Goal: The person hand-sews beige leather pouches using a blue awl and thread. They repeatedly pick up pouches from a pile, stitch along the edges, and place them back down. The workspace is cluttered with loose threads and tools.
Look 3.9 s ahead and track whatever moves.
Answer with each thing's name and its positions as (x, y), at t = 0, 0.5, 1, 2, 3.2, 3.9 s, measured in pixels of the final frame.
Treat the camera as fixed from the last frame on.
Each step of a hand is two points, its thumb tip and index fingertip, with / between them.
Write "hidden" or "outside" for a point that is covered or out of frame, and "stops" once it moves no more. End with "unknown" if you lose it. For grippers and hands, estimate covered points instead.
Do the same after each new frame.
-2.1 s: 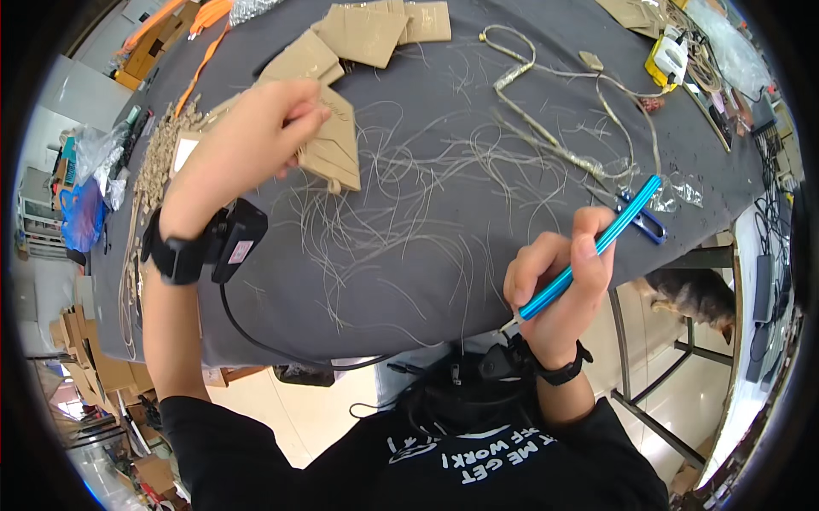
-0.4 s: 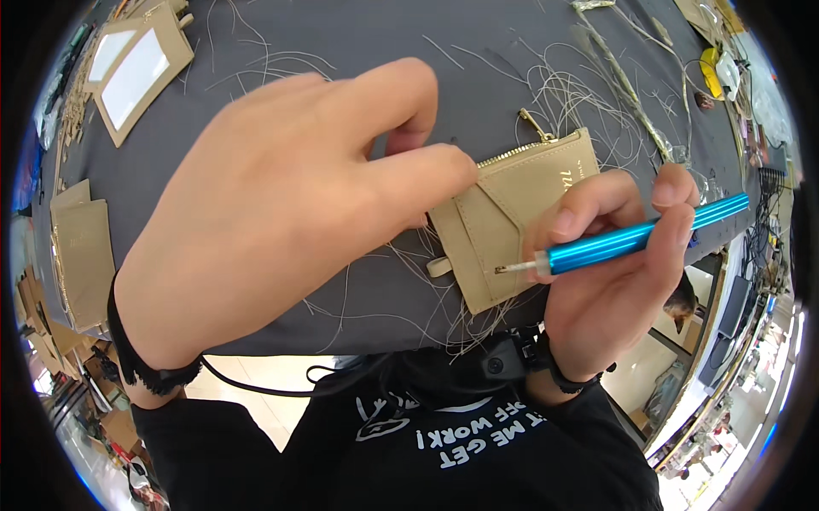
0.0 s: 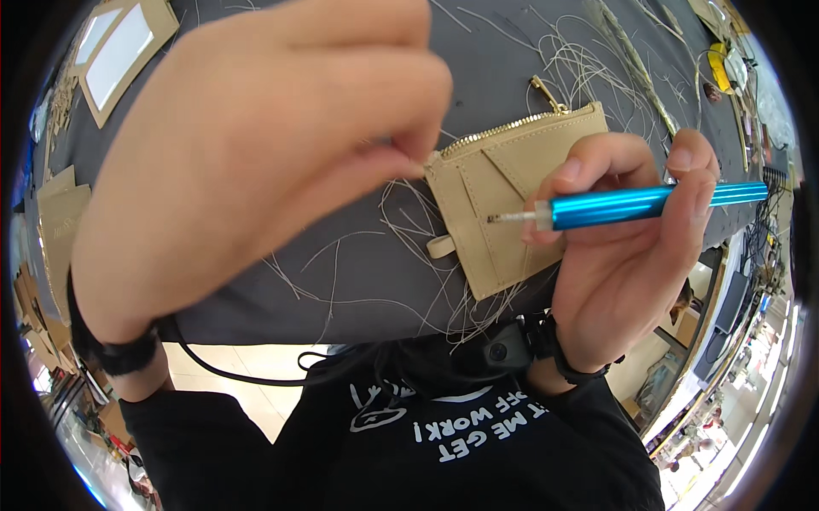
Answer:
blue metal awl: (633, 203) (636, 207) (605, 171) (584, 172) (690, 278) (709, 299)
beige leather zip pouch: (514, 202) (518, 203) (499, 207) (493, 209) (523, 189) (513, 124)
left hand: (369, 182)/(386, 148) (389, 189)/(405, 155) (316, 187)/(318, 157) (333, 221)/(329, 180) (436, 253)/(392, 142) (334, 178)/(354, 143)
right hand: (716, 177)/(671, 147) (713, 177)/(670, 145) (702, 159)/(643, 113) (693, 160)/(624, 113) (737, 255)/(719, 242) (751, 269)/(742, 255)

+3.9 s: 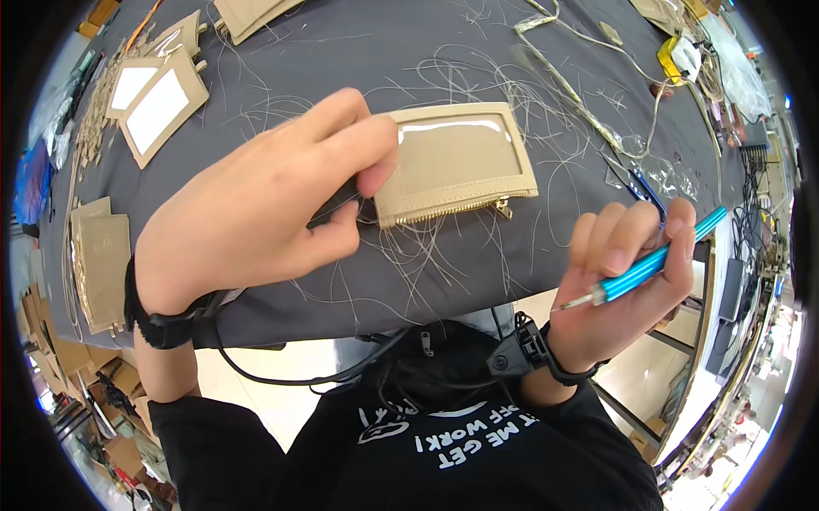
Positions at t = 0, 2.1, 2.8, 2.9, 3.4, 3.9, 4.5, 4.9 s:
blue metal awl: (650, 266) (492, 183) (486, 181) (496, 183) (629, 233) (648, 240) (650, 246) (645, 246)
beige leather zip pouch: (452, 162) (440, 144) (426, 145) (429, 145) (451, 146) (385, 73) (161, 139) (161, 139)
beige leather zip pouch: (253, 13) (253, 13) (253, 13) (253, 13) (253, 13) (253, 13) (253, 13) outside
left hand: (332, 212)/(341, 187) (314, 138)/(297, 150) (337, 229)/(325, 223) (336, 223)/(324, 216) (381, 171)/(407, 81) (330, 57)/(334, 28) (121, 115)/(136, 108) (254, 29)/outside
right hand: (692, 228)/(670, 216) (545, 149)/(523, 140) (544, 164)/(519, 136) (554, 149)/(525, 134) (680, 206)/(650, 185) (679, 222)/(658, 207) (668, 226)/(648, 218) (662, 232)/(642, 224)

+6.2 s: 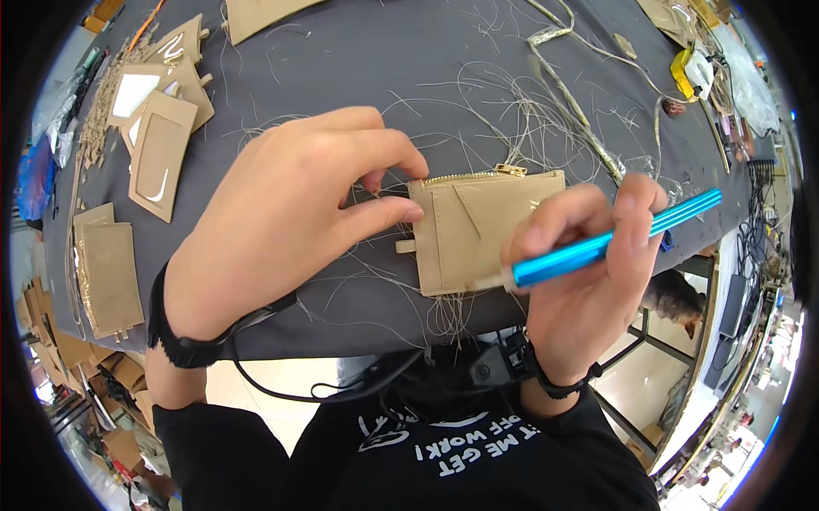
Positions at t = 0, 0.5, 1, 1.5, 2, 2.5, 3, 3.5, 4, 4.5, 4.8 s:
blue metal awl: (605, 245) (551, 200) (537, 197) (527, 198) (523, 198) (526, 197) (529, 197) (611, 265) (650, 325) (610, 270) (607, 258)
beige leather zip pouch: (486, 230) (463, 233) (462, 234) (458, 233) (455, 232) (458, 233) (458, 231) (486, 218) (471, 168) (473, 172) (510, 183)
left hand: (390, 211)/(406, 173) (365, 184)/(359, 179) (376, 205)/(368, 197) (367, 204)/(357, 199) (351, 207)/(346, 202) (380, 208)/(372, 201) (363, 206)/(359, 194) (403, 204)/(390, 173) (386, 233)/(390, 218) (413, 236)/(369, 193) (415, 236)/(399, 220)
right hand: (651, 212)/(612, 190) (601, 191)/(571, 168) (597, 187)/(562, 162) (572, 184)/(548, 175) (566, 185)/(549, 174) (570, 186)/(548, 166) (576, 186)/(553, 172) (668, 233)/(636, 217) (694, 313)/(679, 264) (651, 236)/(616, 223) (655, 218)/(618, 199)

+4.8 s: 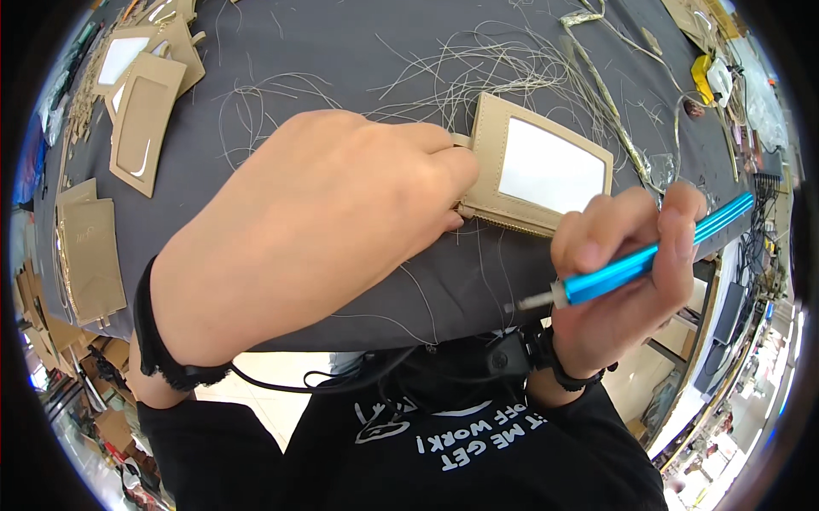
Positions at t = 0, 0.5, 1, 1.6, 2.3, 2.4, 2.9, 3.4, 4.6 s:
blue metal awl: (644, 261) (596, 209) (608, 212) (592, 205) (591, 210) (590, 211) (588, 210) (635, 251) (692, 262)
beige leather zip pouch: (537, 166) (522, 161) (527, 159) (523, 161) (524, 162) (523, 163) (523, 162) (532, 172) (94, 102)
left hand: (428, 218)/(413, 198) (418, 211)/(419, 205) (424, 255)/(408, 219) (412, 232)/(420, 217) (413, 222)/(417, 224) (417, 220)/(423, 220) (419, 228)/(424, 227) (311, 206)/(301, 209) (48, 155)/(63, 137)
right hand: (696, 224)/(660, 198) (669, 210)/(621, 171) (692, 191)/(636, 154) (680, 183)/(625, 151) (680, 182)/(625, 165) (678, 183)/(625, 164) (673, 178)/(625, 170) (704, 246)/(685, 187) (710, 238)/(698, 224)

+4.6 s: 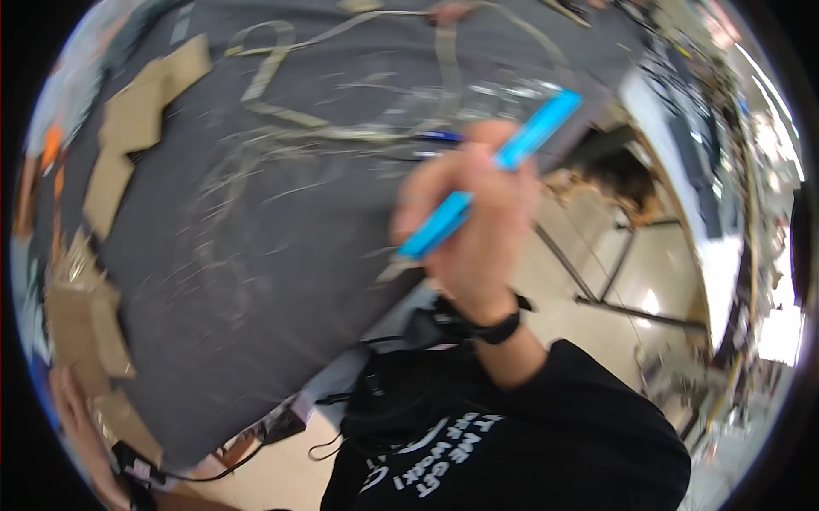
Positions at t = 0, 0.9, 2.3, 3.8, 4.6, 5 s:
blue metal awl: (484, 183) (506, 195) (505, 191) (255, 274) (282, 254) (287, 250)
beige leather zip pouch: (77, 339) (115, 351) (86, 347) stops
beige leather zip pouch: (108, 192) (108, 192) (225, 291) (254, 321) stops
left hand: (69, 381)/(71, 366) (133, 352)/(98, 332) (212, 312)/(203, 287) (220, 329)/(213, 326) (221, 346)/(212, 339) (217, 341)/(210, 331)
right hand: (479, 139)/(463, 137) (506, 157)/(496, 162) (514, 144)/(493, 149) (229, 273)/(247, 232) (260, 235)/(254, 196) (267, 229)/(264, 197)

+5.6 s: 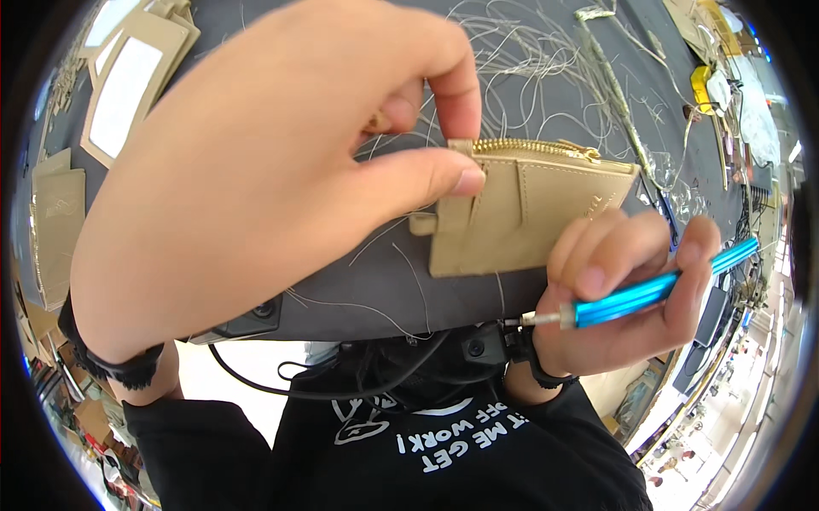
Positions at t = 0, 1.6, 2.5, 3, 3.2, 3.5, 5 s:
blue metal awl: (646, 293) (581, 206) (584, 218) (603, 229) (627, 269) (656, 295) (675, 281)
beige leather zip pouch: (527, 211) (497, 181) (499, 180) (501, 177) (519, 180) (552, 207) (198, 51)
left hand: (424, 187)/(418, 129) (337, 250)/(314, 206) (291, 305)/(292, 251) (363, 88)/(385, 58) (367, 169)/(458, 29) (444, 216)/(520, 133) (316, 308)/(224, 187)
right hand: (708, 266)/(684, 239) (678, 207)/(621, 163) (685, 198)/(626, 167) (694, 215)/(630, 178) (697, 232)/(652, 194) (698, 274)/(673, 251) (698, 266)/(688, 254)

